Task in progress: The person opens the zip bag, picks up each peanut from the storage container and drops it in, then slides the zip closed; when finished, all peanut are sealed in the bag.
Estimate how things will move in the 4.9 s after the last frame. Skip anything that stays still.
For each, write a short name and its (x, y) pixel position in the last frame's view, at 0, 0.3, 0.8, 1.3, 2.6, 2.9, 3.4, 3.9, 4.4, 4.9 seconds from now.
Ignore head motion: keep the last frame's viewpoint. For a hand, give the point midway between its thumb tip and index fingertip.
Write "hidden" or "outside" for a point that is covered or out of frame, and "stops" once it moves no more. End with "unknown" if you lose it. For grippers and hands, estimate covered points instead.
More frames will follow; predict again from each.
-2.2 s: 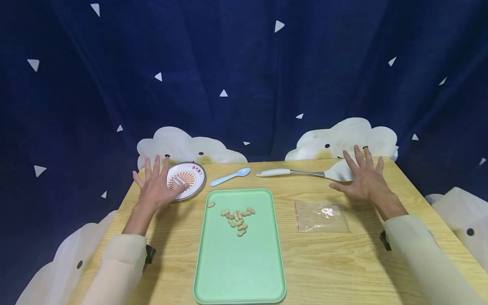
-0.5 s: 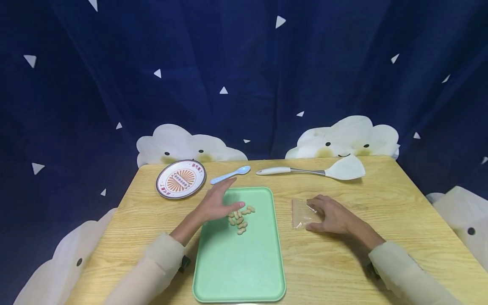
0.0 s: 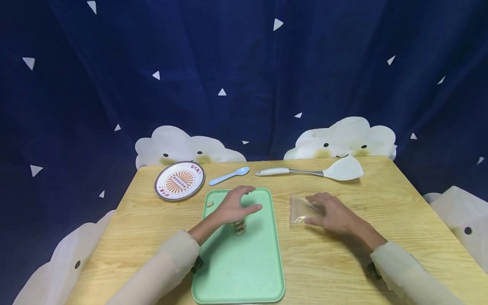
clear plastic zip bag: (310, 209) (309, 207) (309, 208) (309, 210) (311, 217) (311, 218) (312, 220) (307, 216) stops
left hand: (260, 196) (273, 200) (286, 205) (292, 208) (297, 210) (298, 210) (299, 212) (293, 212) (289, 205) (295, 210)

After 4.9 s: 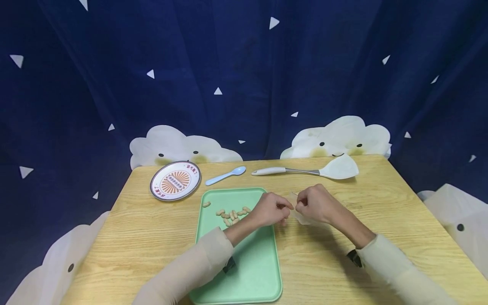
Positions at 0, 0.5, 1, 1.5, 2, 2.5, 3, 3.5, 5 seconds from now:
peanut in shell: (207, 204) (207, 204) (207, 204) (207, 204) (207, 204) (207, 204) (206, 204) (206, 204) (260, 194)
left hand: (292, 210) (291, 211) (289, 213) (288, 213) (289, 213) (277, 206) (231, 195) (210, 200) (264, 194)
right hand: (303, 206) (307, 210) (302, 207) (302, 211) (293, 204) (291, 208) stops

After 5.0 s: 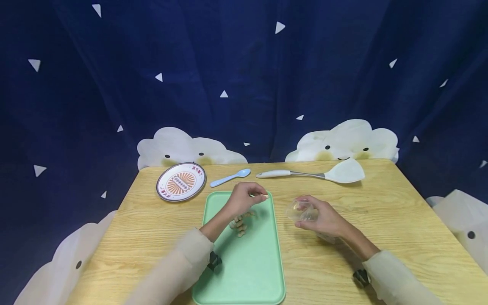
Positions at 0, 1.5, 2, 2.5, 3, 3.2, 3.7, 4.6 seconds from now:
peanut in shell: (224, 214) (224, 214) (224, 214) (225, 214) (227, 208) (232, 201) (260, 198) (298, 204)
left hand: (269, 196) (253, 201) (230, 206) (227, 215) (229, 208) (235, 203) (264, 199) (297, 205)

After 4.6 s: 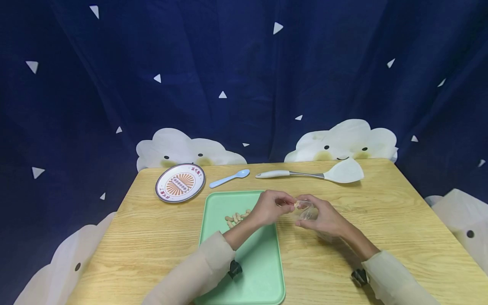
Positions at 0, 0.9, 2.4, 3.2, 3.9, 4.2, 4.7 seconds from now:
peanut in shell: (250, 212) (250, 212) (263, 204) (298, 207) hidden hidden hidden
left hand: (296, 205) (256, 200) (267, 203) (297, 206) (270, 202) (254, 203) (250, 211)

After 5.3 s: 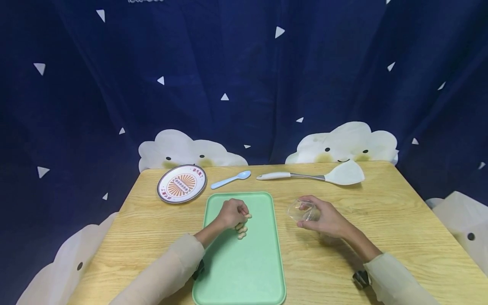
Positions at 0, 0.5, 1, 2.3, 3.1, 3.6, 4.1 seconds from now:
peanut in shell: (248, 216) (254, 205) (285, 201) hidden hidden hidden hidden
peanut in shell: hidden hidden hidden hidden (229, 219) (231, 214) (249, 204)
left hand: (249, 216) (257, 205) (284, 201) (245, 207) (230, 219) (232, 214) (251, 204)

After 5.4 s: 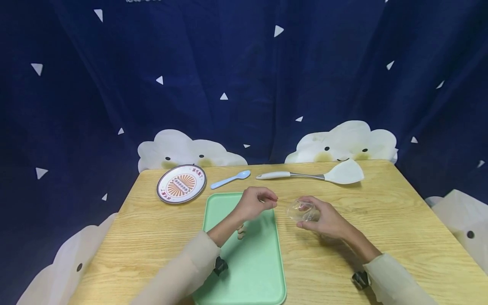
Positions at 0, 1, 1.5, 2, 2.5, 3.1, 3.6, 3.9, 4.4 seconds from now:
peanut in shell: (235, 220) (235, 220) (236, 218) (236, 211) (262, 203) (295, 207) hidden hidden hidden
left hand: (279, 202) (237, 213) (239, 219) (241, 211) (265, 202) (296, 206) (286, 206) (268, 206) (245, 212)

